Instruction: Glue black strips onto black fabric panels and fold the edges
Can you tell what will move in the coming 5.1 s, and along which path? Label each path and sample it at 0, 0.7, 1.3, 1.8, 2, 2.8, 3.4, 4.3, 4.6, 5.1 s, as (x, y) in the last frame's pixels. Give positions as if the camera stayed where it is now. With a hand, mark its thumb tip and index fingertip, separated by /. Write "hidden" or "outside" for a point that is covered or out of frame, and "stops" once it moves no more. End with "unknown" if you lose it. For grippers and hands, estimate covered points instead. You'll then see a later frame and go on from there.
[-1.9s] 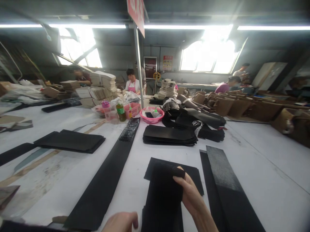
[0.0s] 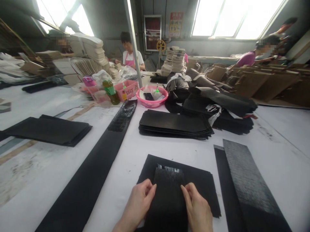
black strip with glued ends: (167, 201) (167, 201) (167, 202) (167, 203) (168, 204) (167, 204) (166, 205) (166, 209) stops
left hand: (156, 184)/(150, 196) (156, 183)/(150, 195) (156, 182)/(150, 195) (156, 183)/(150, 195) (157, 183)/(149, 195) (157, 183)/(150, 194) (157, 183)/(150, 194) (156, 184)/(151, 193) (157, 184)/(165, 176) (165, 179)/(169, 176)
right hand: (183, 186)/(186, 198) (183, 186)/(185, 196) (183, 186)/(185, 196) (183, 188)/(185, 196) (183, 188)/(185, 196) (183, 188)/(185, 197) (184, 188)/(185, 196) (186, 189)/(182, 184) (183, 189)/(174, 184) (185, 187)/(180, 185)

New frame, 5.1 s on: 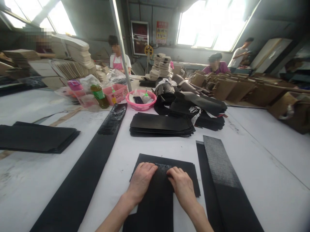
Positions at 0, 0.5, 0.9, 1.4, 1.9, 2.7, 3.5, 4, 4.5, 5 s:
left hand: (155, 172)/(158, 170) (154, 170)/(156, 170) (154, 167)/(158, 162) (157, 169)/(158, 169) (156, 169)/(160, 164) (155, 172)/(161, 165) (156, 172)/(164, 166) (156, 172)/(166, 167) (157, 172)/(169, 168) (152, 168)/(157, 166)
right hand: (172, 177)/(168, 176) (167, 169)/(165, 165) (166, 168)/(165, 166) (164, 168)/(164, 170) (164, 169)/(164, 170) (167, 171)/(163, 168) (171, 170)/(168, 169) (172, 171)/(169, 170) (175, 172)/(170, 169) (162, 171)/(159, 167)

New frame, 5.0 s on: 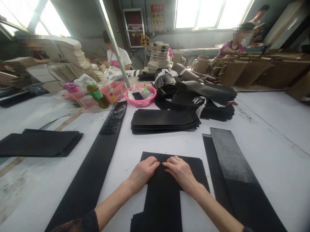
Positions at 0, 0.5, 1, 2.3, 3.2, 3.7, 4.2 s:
black strip with glued ends: (163, 197) (162, 194) (162, 192) (162, 195) hidden hidden outside
left hand: (156, 166)/(161, 163) (151, 167)/(154, 164) (151, 167)/(155, 165) (149, 167)/(153, 161) unknown
right hand: (167, 169)/(163, 165) (167, 168)/(160, 164) (168, 168)/(159, 163) (181, 167)/(175, 167) unknown

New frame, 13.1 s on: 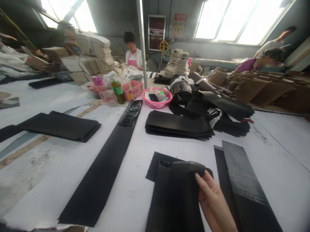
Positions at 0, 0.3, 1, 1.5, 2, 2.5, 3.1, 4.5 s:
black strip with glued ends: (179, 197) (179, 198) (171, 189) (170, 183) (169, 183) (169, 184) (169, 185) (170, 193)
right hand: (197, 175)/(195, 169) (193, 176)/(190, 167) (182, 177)/(182, 179) (182, 174)/(183, 181) (181, 172)/(182, 180) (181, 172)/(183, 180) (182, 173)/(183, 180) (182, 173)/(182, 174)

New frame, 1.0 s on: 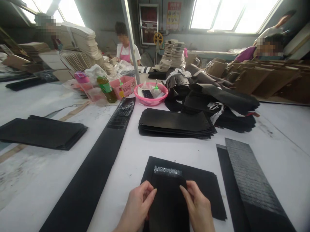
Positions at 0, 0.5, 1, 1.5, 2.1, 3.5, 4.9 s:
black strip with glued ends: (168, 203) (168, 195) (167, 195) (166, 196) (167, 197) (168, 208) (167, 211)
left hand: (158, 188)/(154, 198) (156, 181)/(152, 194) (156, 180)/(151, 193) (157, 181)/(151, 195) (157, 181)/(151, 195) (154, 185)/(160, 177) (162, 176)/(166, 173)
right hand: (182, 186)/(182, 188) (182, 182)/(183, 190) (180, 180)/(182, 189) (181, 180)/(183, 189) (181, 180)/(183, 188) (182, 180)/(182, 181) (173, 176)/(170, 173)

